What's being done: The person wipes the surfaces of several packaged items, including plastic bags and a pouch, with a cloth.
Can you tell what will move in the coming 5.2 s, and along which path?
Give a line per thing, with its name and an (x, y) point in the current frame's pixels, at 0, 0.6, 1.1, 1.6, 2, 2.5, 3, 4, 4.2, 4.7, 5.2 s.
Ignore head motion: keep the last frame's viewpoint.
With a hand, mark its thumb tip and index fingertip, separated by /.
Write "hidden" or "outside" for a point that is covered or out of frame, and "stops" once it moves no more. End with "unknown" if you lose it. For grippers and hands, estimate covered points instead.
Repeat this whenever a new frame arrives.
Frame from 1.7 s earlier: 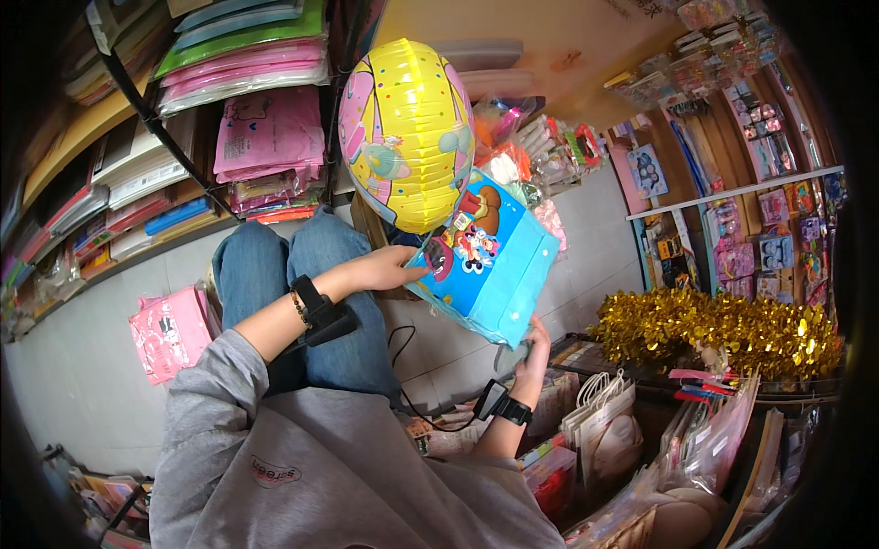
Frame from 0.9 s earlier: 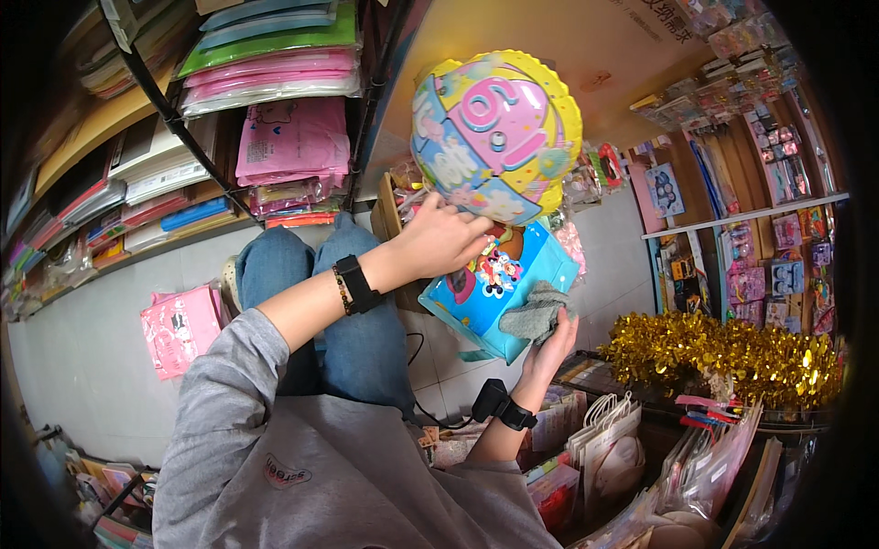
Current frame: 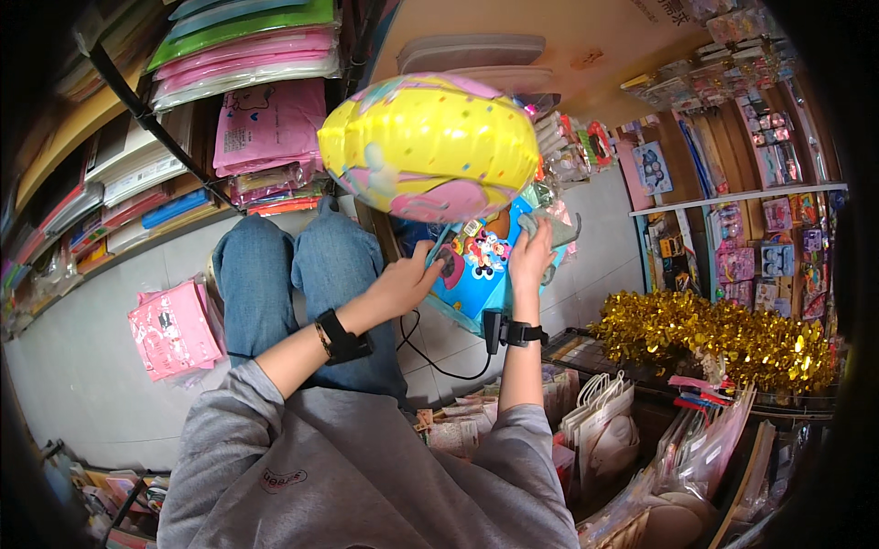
yellow foil balloon: (429, 147) (455, 109) (453, 119) (425, 120) stops
blue Mickey Mouse bag in plastic: (483, 261) (482, 261) (482, 261) (477, 261) (494, 258) (488, 255) (492, 250) (487, 248) (483, 251) (487, 256) (479, 241)
grey-green cloth: (552, 231) (515, 200) (482, 182) (496, 185) (463, 248) (544, 310) (473, 269) (500, 296) (443, 317) (481, 350) (481, 341)
left hand: (440, 264)/(431, 252) (438, 192)/(478, 160) (445, 163)/(489, 144) (433, 282)/(430, 264) (416, 271)/(438, 272) (419, 277)/(434, 280) (408, 278)/(423, 284) (428, 287)/(440, 287) (421, 286)/(430, 289) (429, 293)/(428, 273) (396, 234)/(387, 216)
right hand: (531, 231)/(545, 219) (502, 200)/(512, 179) (477, 185)/(487, 168) (480, 189)/(489, 168) (440, 270)/(444, 239) (568, 297)/(585, 290) (439, 289)/(448, 267) (479, 307)/(495, 293) (431, 336)/(436, 319) (504, 344)/(498, 333) (498, 336)/(497, 328)

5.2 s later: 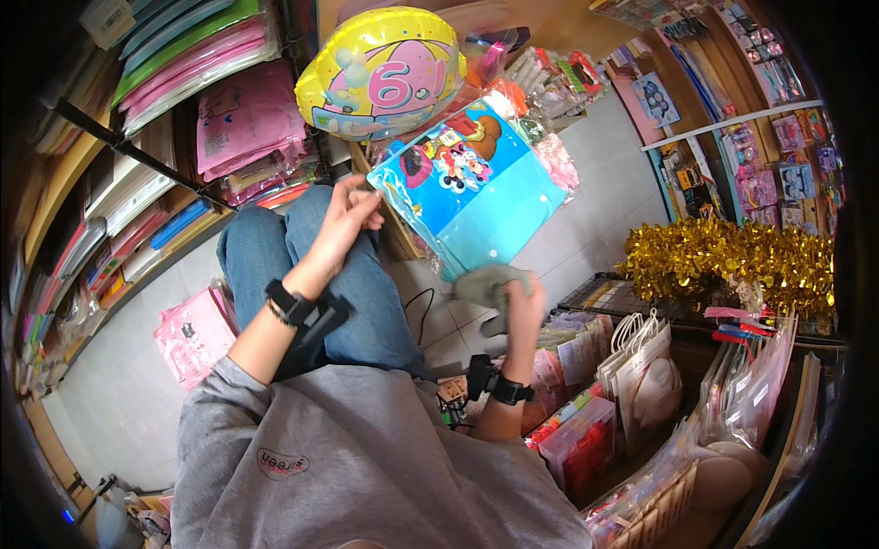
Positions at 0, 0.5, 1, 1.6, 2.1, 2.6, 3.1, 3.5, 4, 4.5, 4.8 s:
blue Mickey Mouse bag in plastic: (470, 187) (464, 191) (464, 191) (468, 197) (469, 187) (474, 194) (497, 182) (616, 195) (473, 190) (495, 182) (495, 192)
grey-green cloth: (490, 291) (521, 214) (456, 301) (543, 190) (469, 250) (495, 316) (569, 216) (605, 214) (491, 168) (457, 151) (498, 104)
left hand: (374, 193)/(366, 179) (453, 274)/(464, 285) (445, 273)/(455, 287) (459, 277)/(460, 297) (454, 307)/(455, 305) (457, 307)/(446, 310) (404, 259)/(403, 236) (417, 290)/(414, 288) (423, 251)/(419, 241) (417, 222)/(406, 233) (421, 214)/(416, 232)
right hand: (508, 283)/(505, 275) (504, 231)/(512, 204) (462, 314)/(455, 298) (549, 204)/(554, 179) (464, 278)/(450, 251) (524, 278)/(510, 280) (581, 207)/(573, 197) (621, 168)/(613, 165) (502, 128)/(514, 120) (454, 192)/(447, 171) (485, 119)/(484, 106)

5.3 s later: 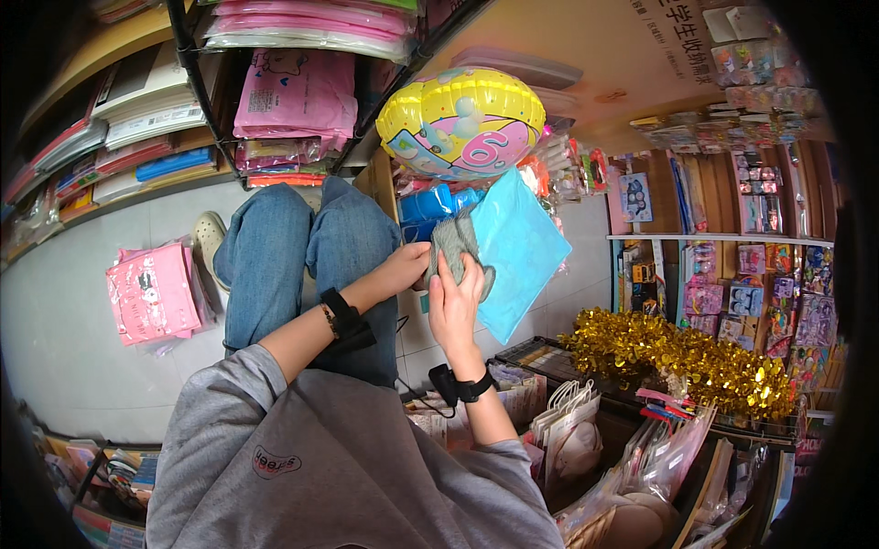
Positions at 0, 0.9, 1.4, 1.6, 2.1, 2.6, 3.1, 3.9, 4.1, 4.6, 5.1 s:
grey-green cloth: (457, 253) (477, 241) (541, 295) (539, 258) (526, 191) (521, 192) (482, 239) (508, 249) (530, 234) (537, 269) (562, 244)
left hand: (435, 252)/(436, 264) (443, 252)/(433, 274) (444, 258)/(433, 277) (441, 258)/(430, 276) (443, 256)/(431, 273) (442, 259)/(430, 274) (441, 263)/(426, 274) (439, 267)/(424, 278) (437, 268)/(422, 278) (436, 265)/(424, 276) (443, 269)/(432, 276)
right hand: (435, 281)/(443, 256) (471, 267)/(472, 245) (540, 297)/(544, 288) (530, 273)/(537, 252) (519, 207)/(514, 181) (516, 212)/(512, 184) (481, 282)/(464, 249) (496, 288)/(491, 251) (521, 262)/(520, 230) (520, 292)/(527, 261) (547, 258)/(554, 235)

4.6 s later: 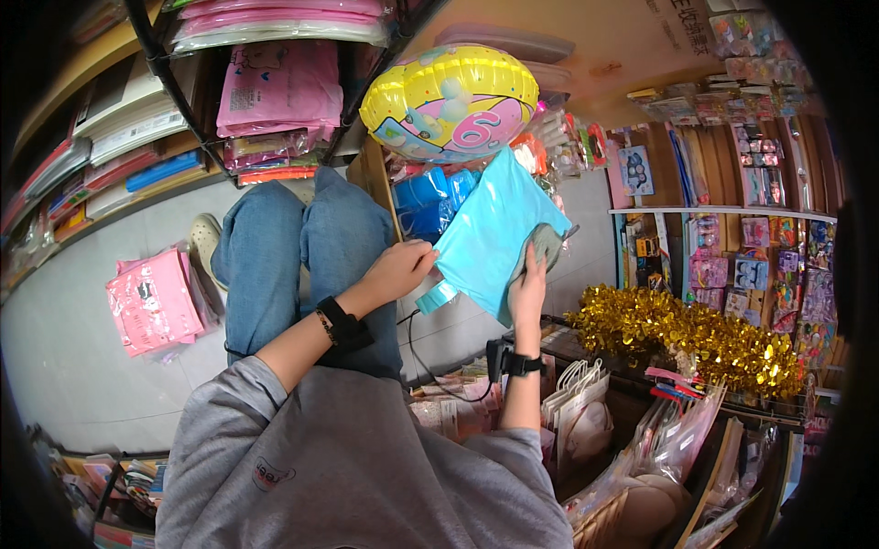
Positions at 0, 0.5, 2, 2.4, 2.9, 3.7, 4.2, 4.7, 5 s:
blue Mickey Mouse bag in plastic: (497, 233) (503, 228) (355, 387) (111, 399) (117, 321) (125, 313) stops
grey-green cloth: (541, 250) (566, 223) (561, 320) (445, 259) (446, 271) (337, 186) (337, 190) (350, 187) (343, 184)
pink cartoon bag in plastic: (280, 88) (280, 88) (280, 88) (280, 88) (280, 88) (280, 88) (287, 93) (279, 89) (264, 108)
left hand: (436, 252)/(425, 264) (444, 256)/(432, 263) (318, 343)/(348, 349) (70, 453)/(68, 440) (133, 331)/(134, 331) (98, 235)/(126, 192) (230, 108)/(239, 116) (217, 104)/(221, 105) (213, 132)/(229, 128)
right hand: (525, 275)/(531, 242) (550, 238)/(558, 214) (597, 335)/(602, 314) (501, 283)/(487, 264) (494, 290)/(479, 272) (377, 172)/(352, 155) (365, 180)/(345, 163) (376, 179)/(361, 160) (369, 173)/(352, 154)

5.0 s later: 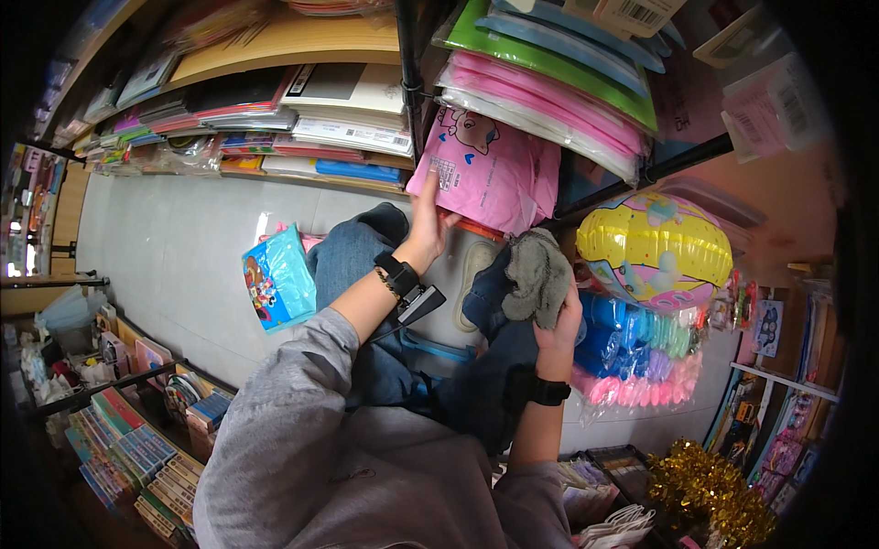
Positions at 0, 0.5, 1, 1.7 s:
grey-green cloth: (537, 277) (531, 281) (516, 218) (498, 259)
pink cartoon bag in plastic: (483, 167) (484, 180) (468, 197) (476, 191)
left hand: (431, 171)/(444, 171) (468, 209)/(465, 198) (453, 246)/(455, 230) (454, 243)/(457, 231)
right hand: (563, 278)/(554, 253) (557, 279)/(547, 253) (524, 217)/(522, 195) (528, 269)/(522, 255)

